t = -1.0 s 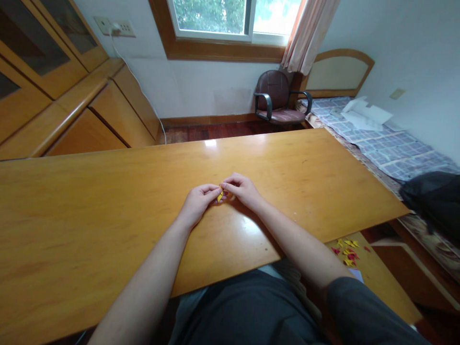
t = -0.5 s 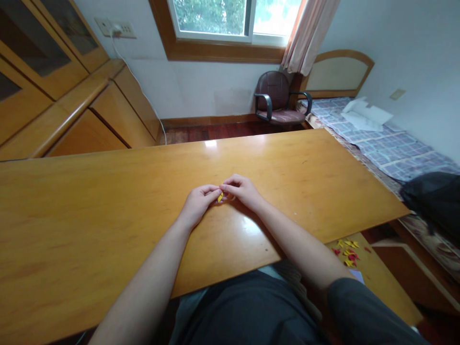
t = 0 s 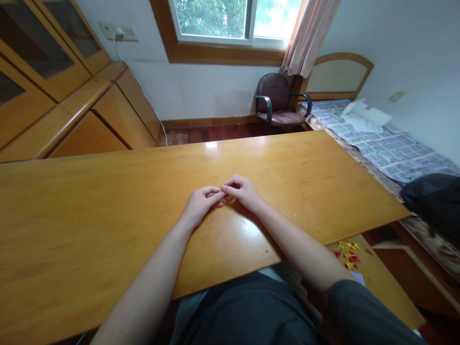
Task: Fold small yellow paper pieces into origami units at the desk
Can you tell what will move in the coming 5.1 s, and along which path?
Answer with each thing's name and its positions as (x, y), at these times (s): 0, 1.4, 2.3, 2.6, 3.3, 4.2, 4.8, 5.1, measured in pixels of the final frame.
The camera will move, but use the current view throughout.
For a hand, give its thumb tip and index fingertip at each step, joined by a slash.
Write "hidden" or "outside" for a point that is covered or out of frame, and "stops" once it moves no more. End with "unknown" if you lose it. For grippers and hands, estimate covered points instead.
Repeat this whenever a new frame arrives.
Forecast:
small folded yellow paper: (223, 196) (223, 197) (223, 195) (223, 193) (217, 187) (216, 185) stops
left hand: (226, 194)/(226, 194) (226, 194)/(226, 198) (227, 194)/(226, 197) (227, 195)/(226, 196) (218, 187)/(217, 189) stops

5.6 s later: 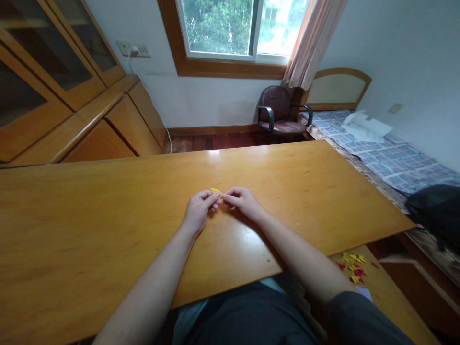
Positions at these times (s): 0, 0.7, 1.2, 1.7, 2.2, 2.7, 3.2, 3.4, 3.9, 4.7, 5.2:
small folded yellow paper: (216, 192) (215, 193) (215, 192) (217, 190) (216, 190) (217, 190) (217, 191) (218, 191) (221, 189) (226, 192) (227, 194)

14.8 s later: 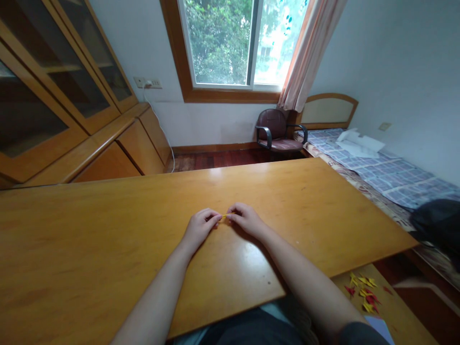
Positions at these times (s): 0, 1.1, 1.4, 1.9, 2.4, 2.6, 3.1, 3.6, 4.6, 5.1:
left hand: (221, 216)/(221, 221) (222, 215)/(221, 222) (223, 217)/(222, 224) (223, 216)/(223, 222) (224, 219)/(223, 226) (224, 219)/(223, 226) (224, 216)/(221, 213) (223, 215)/(219, 210) (224, 216)/(219, 215) (224, 216)/(219, 215)
right hand: (228, 216)/(228, 218) (227, 216)/(228, 215) (227, 217)/(227, 214) (228, 214)/(230, 206) (228, 214)/(230, 204) (228, 213)/(231, 205) (226, 214)/(229, 210) (226, 214)/(228, 209) (226, 216)/(227, 213) (226, 216)/(226, 214)

